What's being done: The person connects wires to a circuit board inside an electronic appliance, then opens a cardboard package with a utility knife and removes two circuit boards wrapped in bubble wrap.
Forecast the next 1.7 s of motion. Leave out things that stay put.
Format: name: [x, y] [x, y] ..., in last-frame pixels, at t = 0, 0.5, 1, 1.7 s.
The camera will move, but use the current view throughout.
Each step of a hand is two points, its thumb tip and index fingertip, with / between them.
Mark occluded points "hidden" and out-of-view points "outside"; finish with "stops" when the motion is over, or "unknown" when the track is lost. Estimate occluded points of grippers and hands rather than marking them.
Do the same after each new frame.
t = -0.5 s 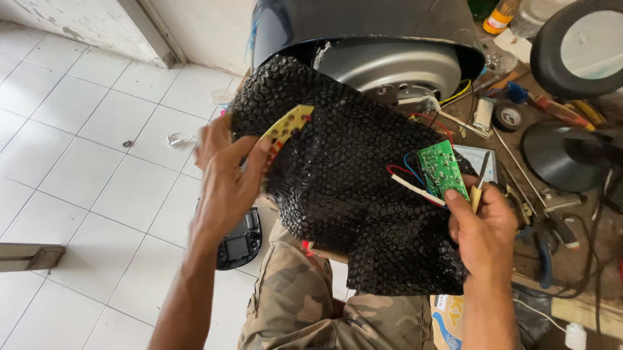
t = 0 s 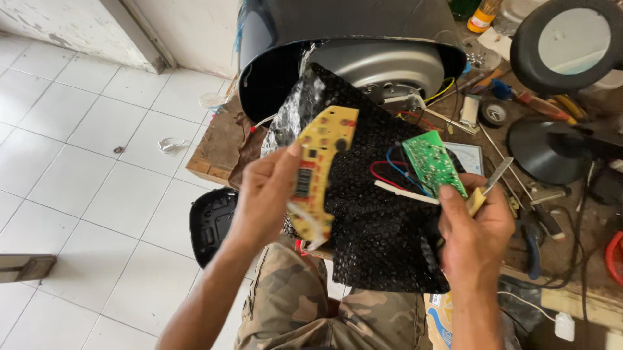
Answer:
curved yellow circuit board: [319, 173] [353, 159] [340, 154] [298, 167]
small green-backed circuit board with wires: [434, 165] [381, 173] [371, 169] [322, 176]
black bubble wrap: [365, 190] [367, 179] [371, 190] [368, 166]
yellow utility knife: [480, 196] [464, 210] [451, 222] [447, 246]
left hand: [295, 152]/[315, 180] [357, 160]/[363, 163] [361, 182]/[357, 166] [305, 189]/[295, 161]
right hand: [445, 193]/[460, 190] [386, 201]/[397, 196] [414, 224]/[474, 189] [403, 252]/[450, 209]

